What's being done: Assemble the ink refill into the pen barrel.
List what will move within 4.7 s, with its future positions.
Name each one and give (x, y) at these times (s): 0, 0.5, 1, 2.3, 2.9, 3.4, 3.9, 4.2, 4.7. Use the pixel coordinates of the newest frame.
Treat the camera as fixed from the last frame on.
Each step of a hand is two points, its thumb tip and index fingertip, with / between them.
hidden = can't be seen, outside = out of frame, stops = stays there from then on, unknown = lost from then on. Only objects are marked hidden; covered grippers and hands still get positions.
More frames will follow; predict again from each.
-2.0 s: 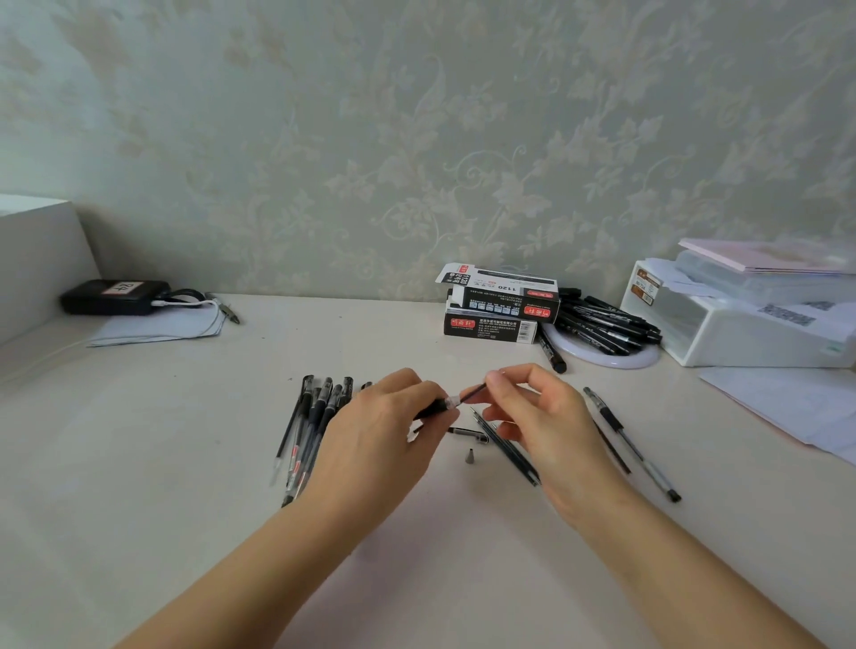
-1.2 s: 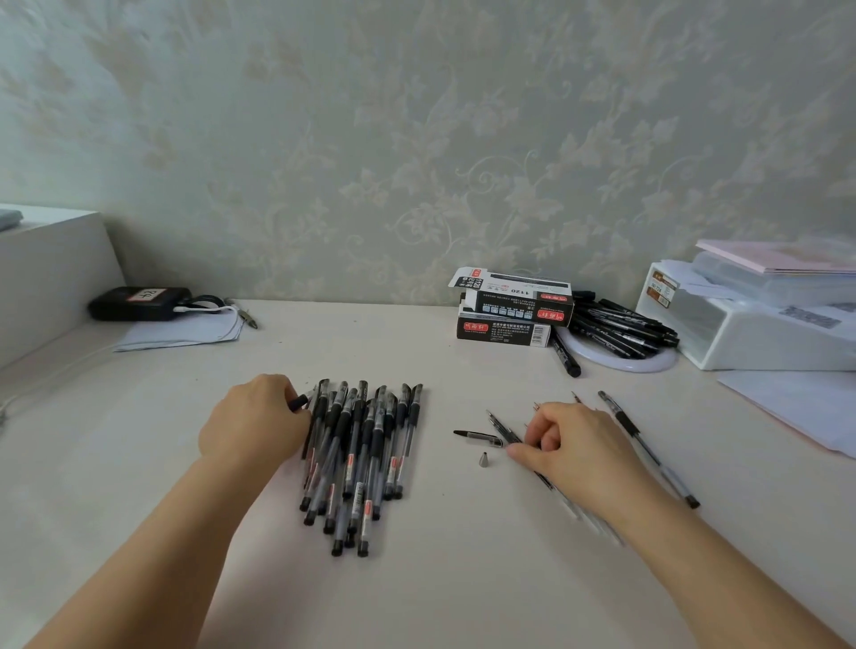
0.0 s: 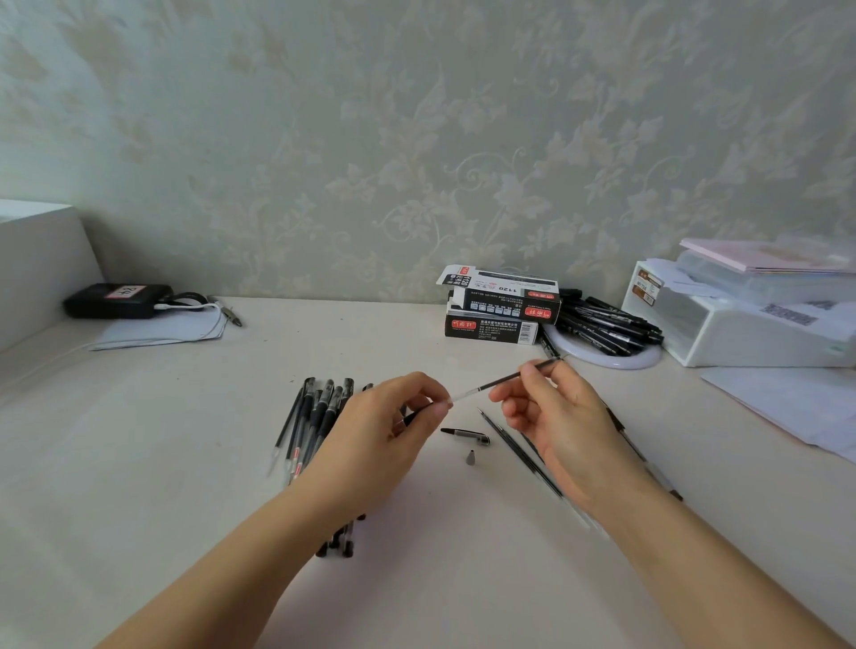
clear pen barrel with black grip: (413, 415) (414, 414) (409, 412) (435, 421) (436, 422) (438, 422) (433, 420) (436, 414) (407, 407)
thin black ink refill: (502, 381) (502, 379) (445, 396) hidden hidden hidden hidden hidden hidden
small metal pen tip cone: (469, 458) (469, 458) hidden (458, 420) (461, 423) (465, 420) (460, 417) (461, 414) (440, 404)
left hand: (444, 405)/(451, 410) (446, 406)/(450, 413) (437, 404)/(447, 399) (455, 426)/(459, 426) (454, 425)/(456, 422) (458, 425)/(458, 418) (456, 423)/(455, 411) (452, 421)/(451, 417) (428, 404)/(429, 401)
right hand: (525, 364)/(517, 376) (508, 372)/(503, 379) (454, 454)/(460, 436) (463, 423)/(460, 418) (462, 419)/(462, 429) (469, 402)/(467, 439) (463, 411)/(461, 428) (464, 403)/(468, 438) (468, 430)/(466, 424)

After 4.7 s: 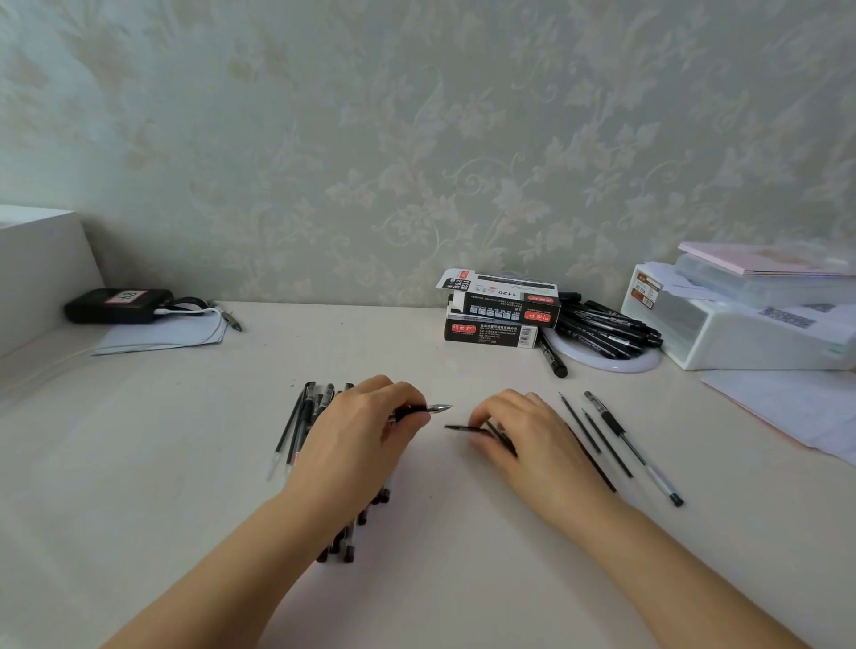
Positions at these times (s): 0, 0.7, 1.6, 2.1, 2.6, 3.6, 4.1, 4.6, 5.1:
clear pen barrel with black grip: (408, 411) (427, 423) (496, 385) (617, 419) (620, 425) (633, 452) stops
clear pen cap with black clip: (468, 428) (470, 419) (522, 344) (597, 398) (594, 399) (587, 401) stops
clear pen barrel with black grip: hidden hidden hidden (401, 418) (409, 423) (439, 427) (418, 403) (428, 414) (446, 427)
clear pen cap with black clip: hidden hidden hidden (405, 396) (418, 400) (464, 413) (481, 384) (463, 456) (471, 479)
small metal pen tip cone: hidden hidden hidden hidden hidden hidden (439, 391) (452, 407) (466, 427)
left hand: (428, 408)/(430, 406) (451, 426)/(433, 420) (477, 410)/(484, 399) (411, 421)/(391, 410) (406, 433)/(394, 437) (465, 424)/(445, 429) (449, 412)/(422, 386) (437, 413)/(426, 414) (455, 424)/(454, 429)
right hand: (468, 434)/(467, 428) (466, 428)/(460, 414) (503, 365)/(489, 367) (619, 403)/(618, 417) (543, 384)/(542, 376) (464, 412)/(464, 419) (491, 389)/(491, 384) (463, 455)/(460, 442) (466, 420)/(463, 430)

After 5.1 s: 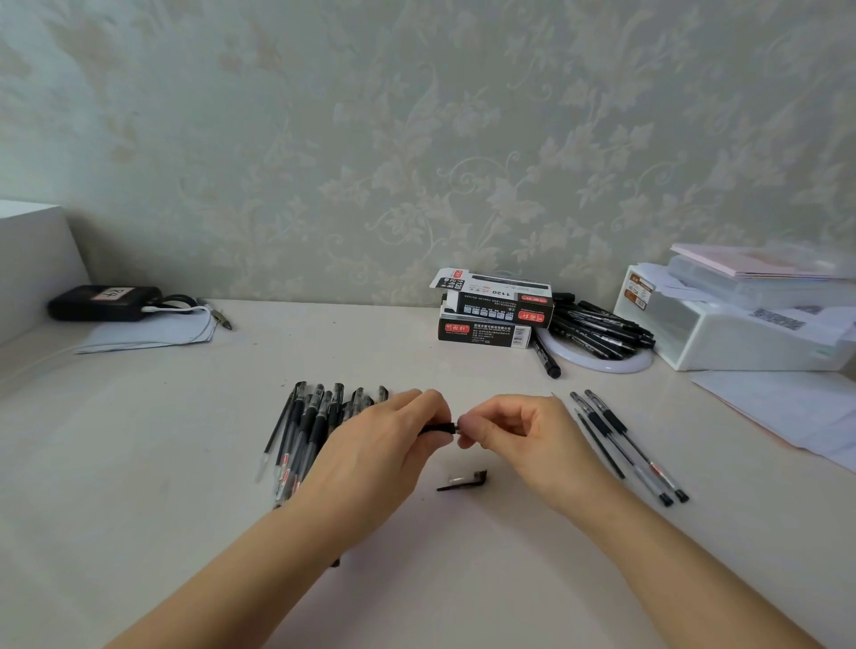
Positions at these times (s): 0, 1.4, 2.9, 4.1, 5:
clear pen barrel with black grip: (439, 428) (433, 417) (422, 414) (405, 411) (422, 424)
small metal pen tip cone: (459, 428) (492, 405) hidden (448, 412) (448, 412)
thin black ink refill: hidden (458, 409) (465, 400) (284, 429) (284, 429)
thin black ink refill: hidden hidden hidden (528, 429) (467, 401)
left hand: (448, 425)/(447, 430) (440, 415)/(456, 397) (448, 412)/(439, 421) (428, 399)/(429, 403) (446, 417)/(451, 422)
right hand: (459, 420)/(456, 430) (487, 398)/(489, 395) (484, 383)/(480, 391) (514, 395)/(519, 413) (478, 389)/(470, 399)

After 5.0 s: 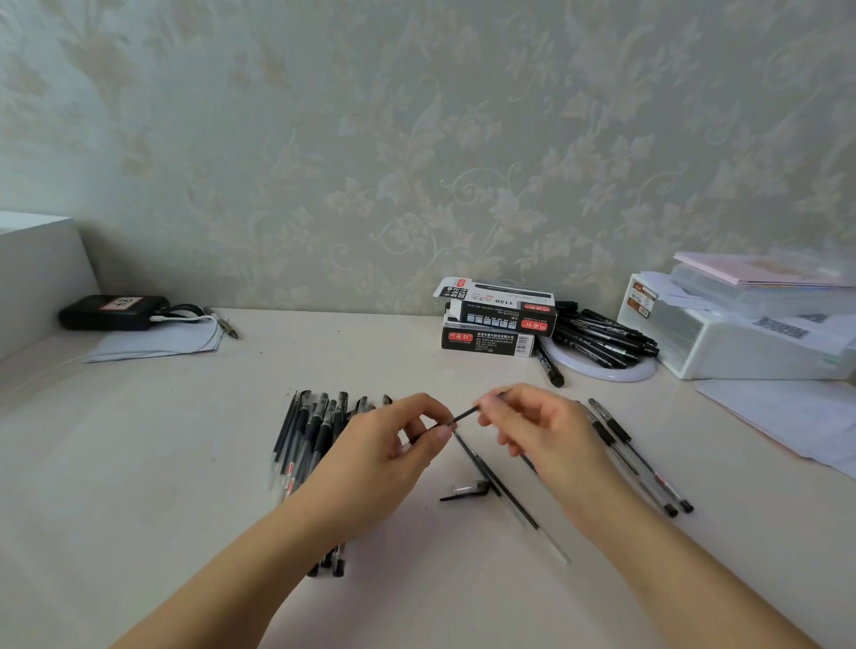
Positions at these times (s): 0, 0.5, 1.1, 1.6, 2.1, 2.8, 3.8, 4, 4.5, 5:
clear pen barrel with black grip: (425, 434) (393, 424) (386, 423) (410, 427) (439, 434) (447, 432) (442, 424) (413, 415) (424, 425) (435, 439)
clear pen cap with black clip: (465, 491) (465, 491) (465, 491) (465, 491) (465, 491) (465, 491) (465, 491) (451, 497) (490, 416) (477, 433)
small metal pen tip cone: (451, 422) (451, 422) (440, 410) (473, 405) (469, 426) (470, 432) (463, 423) (443, 405) (455, 418) hidden
thin black ink refill: (471, 411) (425, 405) (422, 409) (443, 413) (453, 433) hidden hidden hidden hidden hidden
left hand: (450, 427)/(454, 432) (418, 411)/(428, 408) (419, 412)/(427, 410) (437, 422)/(450, 410) (455, 440)/(469, 434) (449, 441)/(459, 433) (449, 429)/(457, 421) (423, 418)/(431, 412) (435, 427)/(445, 422) (454, 437)/(464, 435)
right hand: (481, 398)/(474, 408) (441, 408)/(465, 410) (461, 401)/(446, 398) (476, 404)/(476, 397) (465, 426)/(467, 416) (465, 413)/(463, 438) (460, 415)/(463, 442) (447, 492)/(454, 460) (480, 418)/(474, 413) (458, 444)/(460, 429)

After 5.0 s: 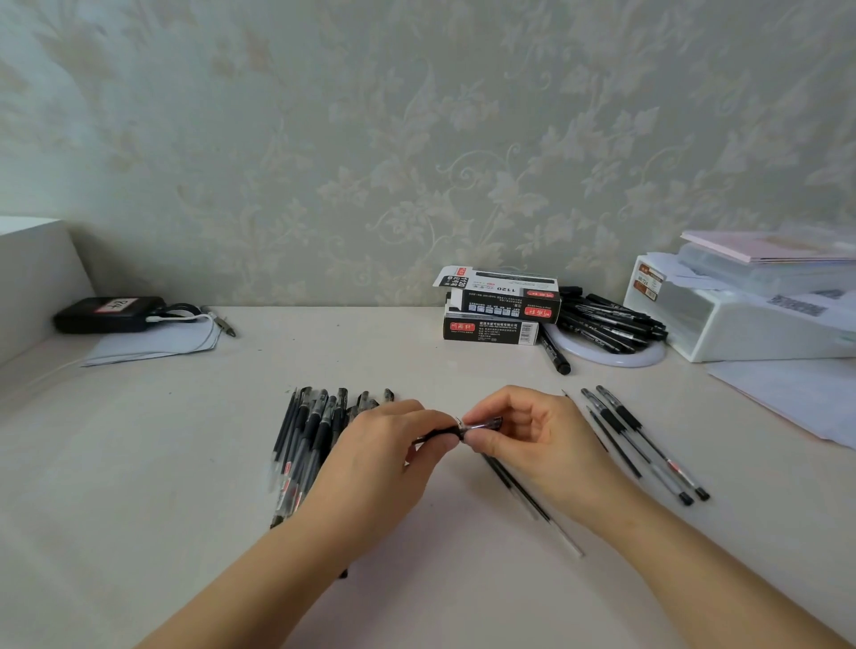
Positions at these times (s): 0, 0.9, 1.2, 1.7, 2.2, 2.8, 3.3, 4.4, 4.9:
clear pen barrel with black grip: (436, 434) (466, 399) (562, 368) (627, 417) (635, 427) (650, 445) stops
clear pen cap with black clip: (481, 426) (491, 365) (542, 341) (603, 392) stops
clear pen barrel with black grip: hidden hidden hidden (384, 420) (443, 418) (444, 432) (427, 422) (450, 421) (451, 424)
clear pen cap with black clip: hidden hidden hidden (391, 398) (472, 397) (476, 418) (483, 403) (465, 454) (465, 454)
small metal pen tip cone: hidden hidden hidden hidden hidden hidden (456, 410) (475, 417) (471, 421)
left hand: (458, 430)/(468, 428) (461, 415)/(479, 364) (422, 414)/(424, 387) (408, 433)/(382, 412) (430, 425)/(423, 423) (458, 433)/(455, 442) (456, 420)/(443, 413) (449, 419)/(452, 428) (452, 424)/(456, 427)
right hand: (462, 438)/(464, 422) (470, 394)/(463, 384) (547, 364)/(543, 366) (631, 393)/(642, 428) (512, 384)/(510, 371) (462, 430)/(463, 417) (476, 409)/(477, 405) (471, 427)/(466, 405) (467, 412)/(468, 410)

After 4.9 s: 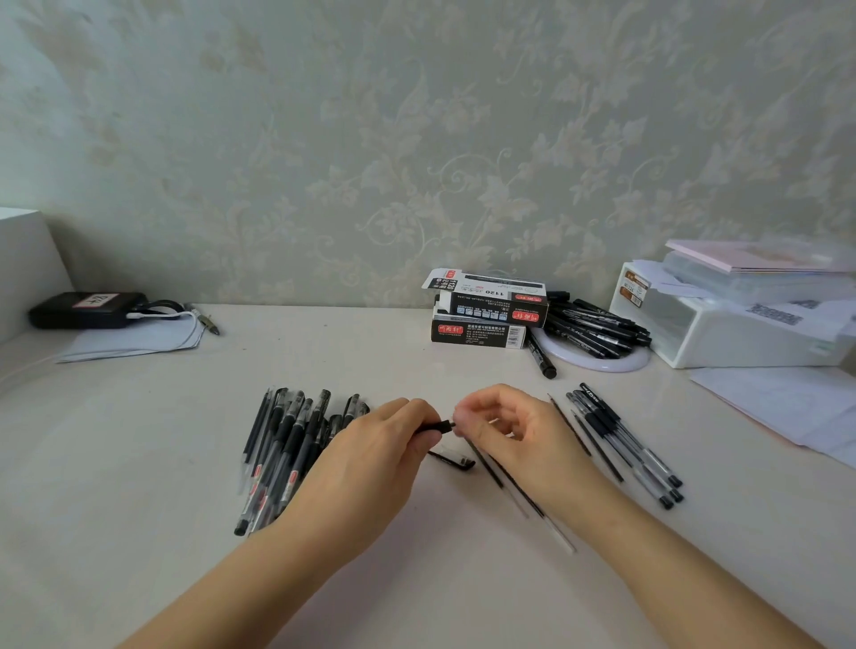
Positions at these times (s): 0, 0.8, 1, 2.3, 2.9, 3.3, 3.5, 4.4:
clear pen barrel with black grip: (436, 427) (420, 417) (416, 420) (417, 419) (264, 402) (300, 390) (387, 404) (428, 429)
small metal pen tip cone: (456, 424) (484, 404) (479, 413) (444, 469) stops
thin black ink refill: hidden (446, 406) (443, 409) (461, 399) (277, 388) (241, 412) (218, 427) (218, 427)
thin black ink refill: hidden hidden hidden hidden (528, 492) (497, 434) (526, 459) (498, 394)
left hand: (438, 426)/(441, 430) (419, 417)/(423, 422) (415, 420)/(417, 425) (436, 415)/(428, 426) (259, 405)/(263, 406) (312, 382)/(304, 382) (409, 399)/(412, 394) (426, 418)/(444, 429)
right hand: (453, 415)/(453, 412) (486, 401)/(481, 402) (452, 457)/(445, 463) (481, 382)/(471, 391) (486, 446)/(504, 452) (496, 431)/(500, 438) (490, 406)/(488, 418) (539, 362)/(533, 368)

